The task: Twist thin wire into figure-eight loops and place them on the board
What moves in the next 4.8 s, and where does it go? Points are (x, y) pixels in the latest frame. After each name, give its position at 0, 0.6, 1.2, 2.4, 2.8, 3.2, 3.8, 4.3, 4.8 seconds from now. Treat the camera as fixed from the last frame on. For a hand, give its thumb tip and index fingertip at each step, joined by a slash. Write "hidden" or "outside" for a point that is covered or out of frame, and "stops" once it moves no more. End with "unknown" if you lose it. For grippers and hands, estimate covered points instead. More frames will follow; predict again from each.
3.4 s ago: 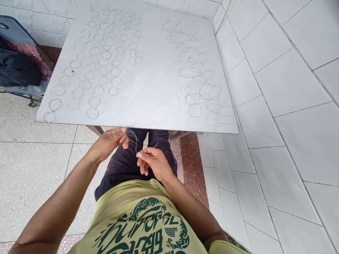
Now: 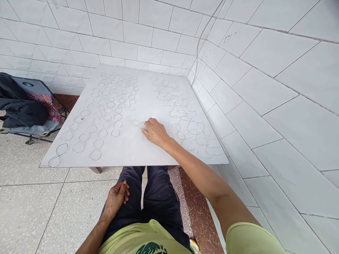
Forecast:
thin looped wire: (139, 124) (143, 130) (132, 159) (133, 169) (134, 172) (135, 174) (134, 178) (133, 180) (139, 180)
left hand: (128, 181)/(129, 189) (132, 184)/(133, 189) (134, 166)/(139, 169) (135, 176)/(137, 173) (136, 178)/(138, 180) (136, 181)/(138, 183) (131, 185)/(133, 188) (128, 182)/(128, 187) (135, 179)/(136, 183)
right hand: (143, 128)/(145, 128) (145, 134)/(147, 138) (140, 163)/(140, 170) (141, 169)/(138, 172) (140, 173)/(142, 182) (140, 171)/(145, 185) (142, 171)/(138, 183) (155, 165)/(143, 177) (160, 170)/(149, 175)

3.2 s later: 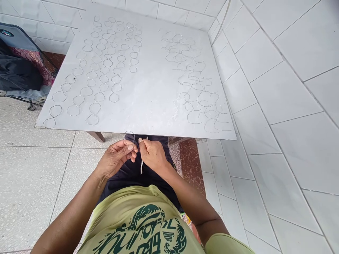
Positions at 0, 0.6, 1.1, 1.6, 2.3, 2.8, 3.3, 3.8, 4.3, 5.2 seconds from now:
thin looped wire: (133, 141) (131, 144) (130, 146) (136, 146) (137, 144) (135, 149) (135, 148) (134, 150) (131, 148) (135, 141)
left hand: (134, 147)/(135, 150) (129, 151)/(131, 154) (125, 148)/(126, 153) (133, 146)/(133, 149) (136, 151)/(138, 150) (136, 145)/(138, 144) (130, 142)/(135, 142) (130, 144)/(134, 145) (131, 140)/(134, 140) (134, 137)/(133, 131)
right hand: (139, 139)/(143, 153) (141, 139)/(136, 150) (154, 134)/(142, 145) (159, 139)/(147, 143) (143, 151)/(141, 159) (139, 155)/(132, 159) (137, 152)/(133, 156) (135, 154)/(132, 158) (143, 149)/(137, 156) (147, 149)/(140, 153)

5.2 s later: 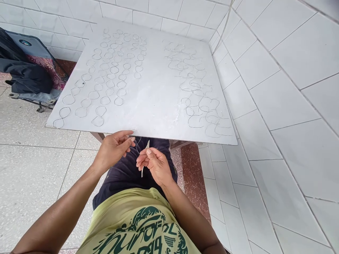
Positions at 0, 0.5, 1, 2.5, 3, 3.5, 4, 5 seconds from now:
thin looped wire: (138, 142) (140, 140) (142, 131) (160, 72) (172, 72) (171, 69) hidden hidden
thin looped wire: (138, 72) (138, 72) (138, 72) hidden hidden hidden hidden (150, 121)
left hand: (136, 138)/(135, 133) (134, 132)/(136, 132) (144, 139)/(144, 140) (161, 78)/(156, 75) (170, 72)/(168, 64) (169, 67)/(166, 61) (129, 63)/(127, 62) (144, 132)/(141, 125)
right hand: (149, 150)/(142, 154) (151, 148)/(144, 152) (155, 144)/(148, 148) (151, 158)/(149, 164) (150, 157)/(148, 162) (149, 156)/(147, 162) (148, 159)/(146, 164) (153, 159)/(149, 162)

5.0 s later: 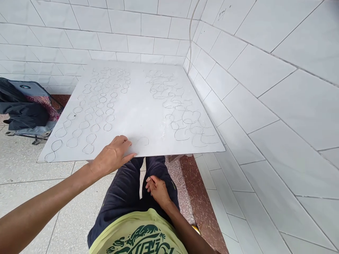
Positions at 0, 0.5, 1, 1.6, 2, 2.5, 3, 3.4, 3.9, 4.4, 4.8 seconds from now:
thin looped wire: (139, 142) (135, 147) (134, 161) (136, 162) (134, 164) (135, 166) (133, 163) (130, 164) (133, 165) (129, 167) (134, 167)
left hand: (134, 153)/(131, 147) (124, 162)/(131, 157) (130, 161)/(132, 161) (136, 166)/(136, 169) (135, 167)/(133, 174) (134, 174)/(135, 175) (132, 170)/(135, 170) (130, 171)/(133, 172) (130, 168)/(131, 170) (131, 171)/(132, 173) (133, 172)/(134, 174)
right hand: (149, 178)/(146, 183) (142, 158)/(139, 145) (142, 166)/(138, 164) (141, 169)/(137, 169) (140, 165)/(140, 169) (142, 160)/(144, 165) (144, 161)/(144, 166) (146, 163)/(145, 168) (144, 168)/(139, 172) (137, 177)/(135, 180) (135, 179)/(135, 184)

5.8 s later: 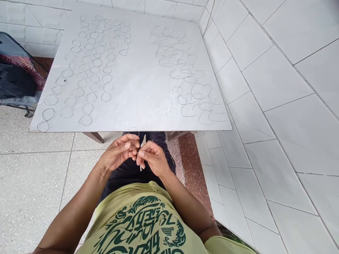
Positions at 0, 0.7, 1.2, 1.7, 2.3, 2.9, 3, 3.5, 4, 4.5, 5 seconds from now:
thin looped wire: (136, 138) (138, 142) (137, 143) (136, 143) (137, 144) (139, 130) (140, 120) (152, 63) (161, 61) hidden hidden
thin looped wire: (124, 49) (124, 49) (124, 49) (124, 49) (124, 49) (124, 49) (124, 49) (124, 49) (124, 49) (123, 56) (123, 62)
left hand: (131, 143)/(138, 139) (129, 135)/(133, 137) (130, 134)/(134, 135) (129, 132)/(133, 134) (131, 131)/(137, 137) (138, 114)/(140, 118) (141, 104)/(141, 108) (151, 57)/(150, 59) (156, 56)/(155, 57) (134, 40)/(134, 41) (130, 65)/(127, 62)
right hand: (140, 152)/(142, 154) (141, 153)/(136, 151) (138, 155)/(134, 156) (137, 155)/(134, 157) (138, 153)/(134, 155) (152, 133)/(147, 140) (154, 123)/(150, 130) (157, 115)/(153, 118) (156, 116)/(152, 119) stops

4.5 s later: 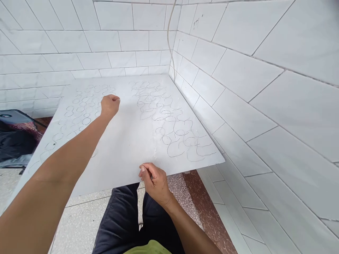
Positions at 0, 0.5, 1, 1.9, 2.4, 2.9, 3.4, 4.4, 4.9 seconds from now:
thin looped wire: (111, 112) (111, 117) (127, 156) (121, 184) (121, 194) (120, 200) (123, 203) (120, 191) (110, 194)
left hand: (118, 102)/(119, 102) (117, 119)/(115, 116) (131, 185)/(128, 167) (112, 194)/(117, 188) (111, 186)/(112, 187) (123, 210)/(126, 191) (121, 204)/(122, 203) (114, 208)/(118, 213) (106, 210)/(110, 213)
right hand: (143, 169)/(139, 172) (141, 171)/(138, 172) (143, 169)/(140, 170) (131, 188)/(124, 176) (132, 187)/(130, 190) (125, 201)/(127, 203) (127, 201)/(126, 201) (127, 195)/(127, 200) (127, 197)/(127, 202)

